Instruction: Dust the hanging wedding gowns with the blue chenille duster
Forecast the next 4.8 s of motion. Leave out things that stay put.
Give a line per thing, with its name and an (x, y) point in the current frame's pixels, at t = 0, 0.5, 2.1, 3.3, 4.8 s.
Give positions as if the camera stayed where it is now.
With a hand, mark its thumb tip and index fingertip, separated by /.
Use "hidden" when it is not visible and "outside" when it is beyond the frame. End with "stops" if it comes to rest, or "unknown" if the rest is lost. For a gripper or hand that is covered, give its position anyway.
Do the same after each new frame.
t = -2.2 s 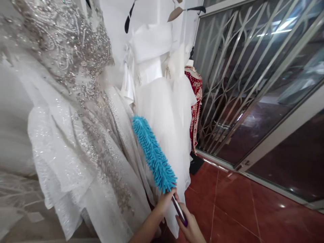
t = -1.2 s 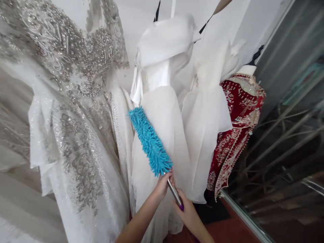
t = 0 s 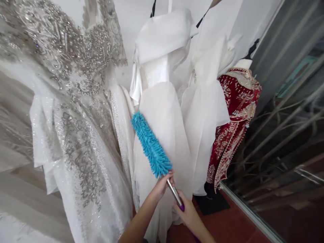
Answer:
blue chenille duster: (157, 157) (144, 171) (171, 139) (199, 127) (209, 133)
left hand: (173, 173)/(173, 173) (162, 188)/(162, 188) unknown
right hand: (175, 202)/(171, 190) (165, 224)/(159, 207) (213, 186)/(205, 176) (213, 160)/(208, 154) (227, 168)/(223, 162)

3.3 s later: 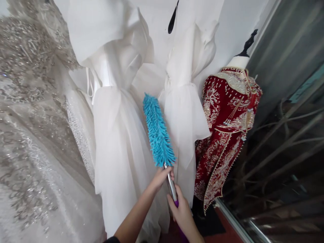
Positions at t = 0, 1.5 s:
blue chenille duster: (161, 145) (175, 152)
left hand: (174, 168)/(172, 171) (192, 179)/(189, 184)
right hand: (167, 194)/(168, 181) (186, 205)/(186, 194)

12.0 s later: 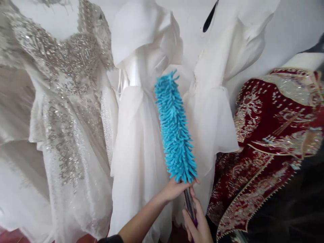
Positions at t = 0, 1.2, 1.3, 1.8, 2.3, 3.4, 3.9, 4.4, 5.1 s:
blue chenille duster: (178, 145) (128, 186) (127, 181) (135, 153) (117, 177) (121, 177) (112, 200) (95, 158) (85, 181)
left hand: (195, 180)/(199, 183) (149, 196)/(152, 195) (149, 192)/(152, 192) (150, 175)/(155, 175) (121, 200)/(127, 203) (130, 199)/(136, 201) (122, 220)/(127, 222) (92, 179)/(98, 182) (82, 198)/(87, 203)
right hand: (184, 207)/(184, 190) (159, 228)/(154, 214) (159, 224)/(154, 211) (151, 205)/(151, 193) (116, 237)/(124, 218) unknown

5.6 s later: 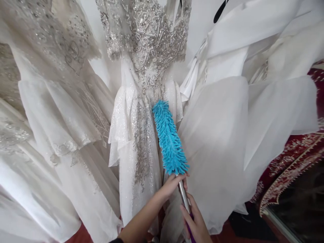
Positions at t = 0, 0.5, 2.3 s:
blue chenille duster: (173, 151) (170, 166) (180, 162)
left hand: (186, 174)/(188, 177) (183, 186)/(186, 189) (203, 191)/(204, 192)
right hand: (182, 203)/(181, 190) (183, 217)/(181, 204) (201, 224)/(195, 204)

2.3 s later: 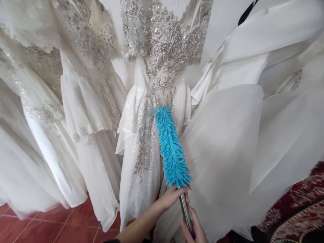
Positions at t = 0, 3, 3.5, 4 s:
blue chenille duster: (175, 159) (115, 124) (109, 137) (102, 130)
left hand: (188, 187)/(191, 189) (121, 140)/(125, 142) (106, 151)/(113, 154) (96, 148)/(105, 151)
right hand: (181, 215)/(182, 200) (115, 162)/(123, 156) (97, 170)/(108, 166) unknown

